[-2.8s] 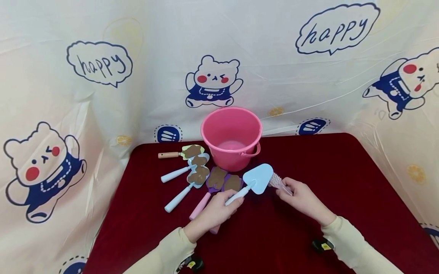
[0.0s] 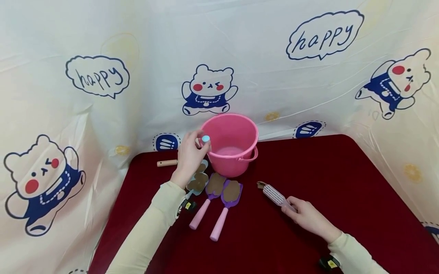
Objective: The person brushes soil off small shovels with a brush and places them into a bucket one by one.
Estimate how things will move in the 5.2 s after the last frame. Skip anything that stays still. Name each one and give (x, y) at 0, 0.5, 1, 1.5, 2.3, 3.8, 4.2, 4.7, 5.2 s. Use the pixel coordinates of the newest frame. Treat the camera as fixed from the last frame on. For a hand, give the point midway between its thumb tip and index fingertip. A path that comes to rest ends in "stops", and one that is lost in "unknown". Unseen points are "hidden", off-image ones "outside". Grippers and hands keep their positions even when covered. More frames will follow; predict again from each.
pink scrub brush: (276, 197) (276, 198) (276, 198) (276, 197) hidden (261, 188) (255, 197) stops
purple shovel with pink handle: (230, 199) (230, 199) (230, 199) (230, 199) (231, 199) (242, 192) stops
left hand: (201, 138) (203, 149) (220, 195) (218, 214) (216, 212) (233, 208) stops

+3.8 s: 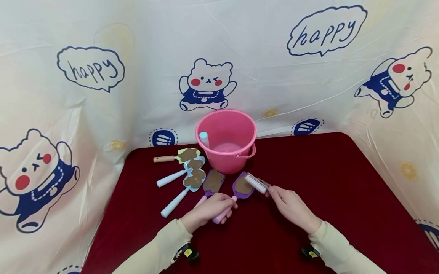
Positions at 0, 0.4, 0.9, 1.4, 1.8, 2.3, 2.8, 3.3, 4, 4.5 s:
pink scrub brush: (259, 185) (252, 194) (254, 193) (253, 191) (250, 195) (251, 194) (253, 192) (257, 189) stops
right hand: (262, 194) (256, 202) (258, 202) (256, 201) (253, 203) (255, 203) (256, 201) (259, 199) stops

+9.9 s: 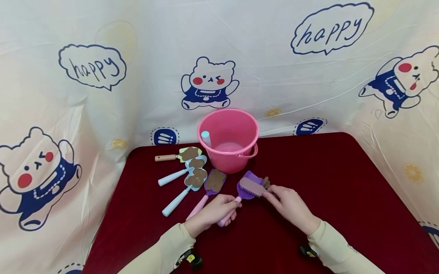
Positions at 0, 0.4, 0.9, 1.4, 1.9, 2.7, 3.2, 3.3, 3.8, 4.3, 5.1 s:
pink scrub brush: (255, 188) (264, 180) (261, 182) (264, 195) (264, 192) (255, 200) (262, 194) (261, 195) (263, 195) (265, 195) (269, 190)
right hand: (260, 197) (266, 192) (265, 193) (262, 201) (261, 200) (257, 208) (261, 201) (260, 202) (261, 202) (262, 201) (262, 198)

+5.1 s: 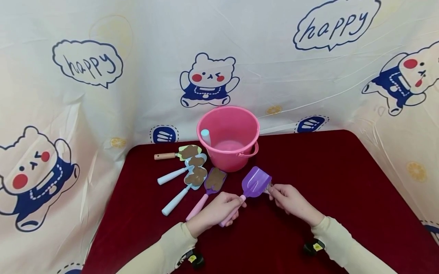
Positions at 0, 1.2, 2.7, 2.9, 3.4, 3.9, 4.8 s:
purple shovel with pink handle: (252, 186) (251, 184) (221, 131) (223, 132) (221, 145) hidden hidden
left hand: (239, 204) (238, 203) (202, 138) (205, 137) (209, 140) (216, 141) (210, 144)

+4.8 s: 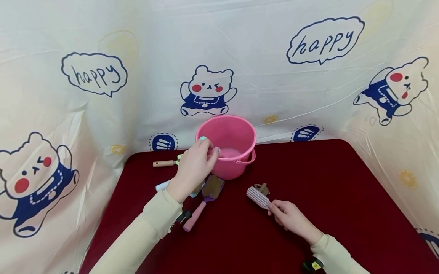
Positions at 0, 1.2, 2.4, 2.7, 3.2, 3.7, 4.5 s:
pink scrub brush: (261, 199) (259, 200) (257, 203) (258, 200) (253, 197) (246, 198) (244, 201)
purple shovel with pink handle: (211, 194) (211, 194) (211, 192) (211, 193) (222, 195) (234, 194) (237, 193)
left hand: (209, 151) (194, 206) (197, 208) (199, 207) (206, 214) (218, 213) (222, 214)
right hand: (262, 211) (261, 212) (259, 214) (258, 212) (258, 208) (246, 205) (246, 209)

